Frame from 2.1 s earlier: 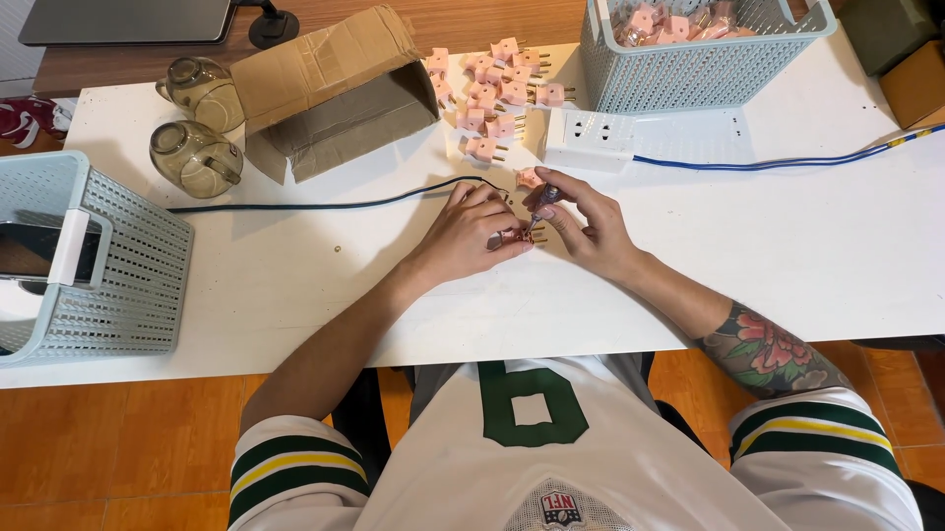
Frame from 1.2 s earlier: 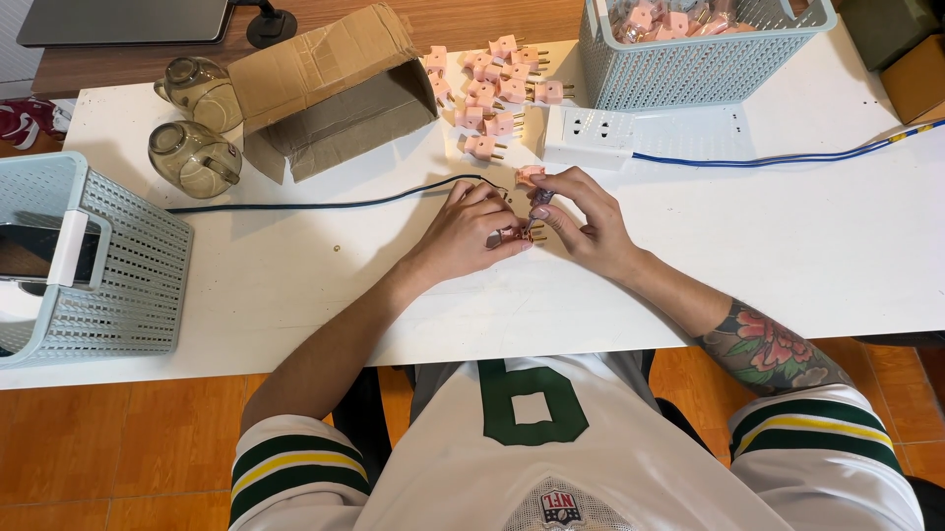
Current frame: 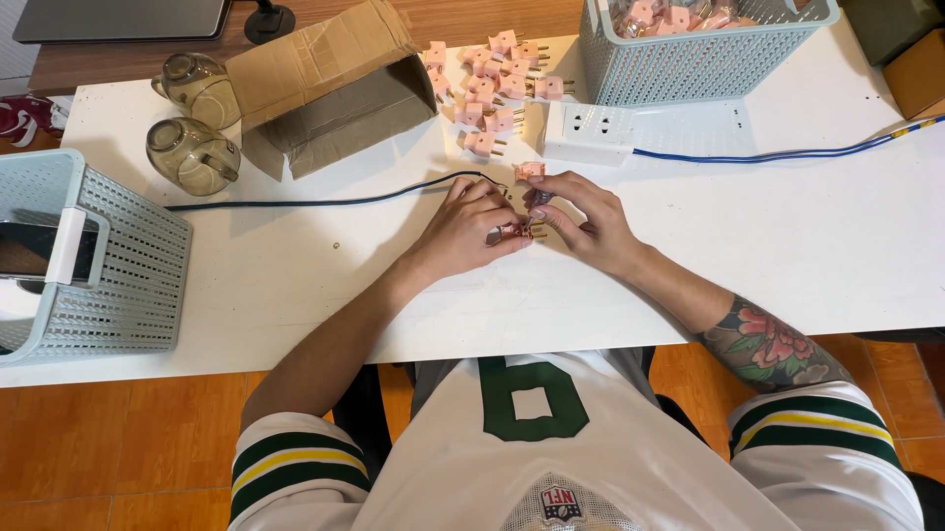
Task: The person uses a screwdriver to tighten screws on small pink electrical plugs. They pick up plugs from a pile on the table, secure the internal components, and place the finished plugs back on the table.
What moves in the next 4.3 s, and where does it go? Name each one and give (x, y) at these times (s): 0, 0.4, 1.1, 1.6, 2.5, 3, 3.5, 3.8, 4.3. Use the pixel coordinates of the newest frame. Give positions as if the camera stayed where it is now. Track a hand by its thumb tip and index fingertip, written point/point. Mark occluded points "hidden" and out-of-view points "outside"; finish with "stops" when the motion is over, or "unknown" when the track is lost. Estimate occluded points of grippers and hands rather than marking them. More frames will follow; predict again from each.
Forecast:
right hand: (534, 208)/(529, 179) (535, 209)/(530, 180) (548, 196)/(548, 163) (534, 209)/(534, 176) (534, 206)/(530, 180) (532, 214)/(526, 187) (535, 215)/(530, 190) stops

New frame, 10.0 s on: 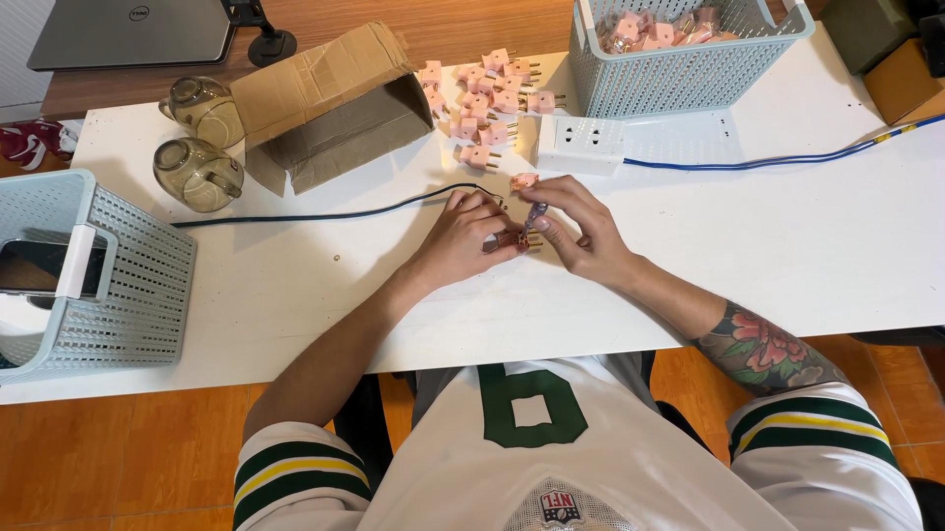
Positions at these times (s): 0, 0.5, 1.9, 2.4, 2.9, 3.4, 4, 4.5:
small purple-handled screwdriver: (534, 215) (533, 218) (531, 219) (533, 215) (532, 218) (533, 215) (534, 216) (563, 185)
left hand: (523, 250)/(515, 234) (524, 251)/(515, 235) (524, 247)/(516, 233) (522, 245)/(515, 233) (523, 245)/(515, 232) (522, 245)/(518, 231) (525, 247)/(517, 232) (506, 230)/(502, 209)
right hand: (532, 219)/(521, 192) (530, 221)/(520, 196) (529, 224)/(521, 193) (533, 216)/(517, 192) (531, 221)/(522, 195) (531, 218)/(519, 188) (530, 220)/(524, 187) (575, 193)/(581, 153)

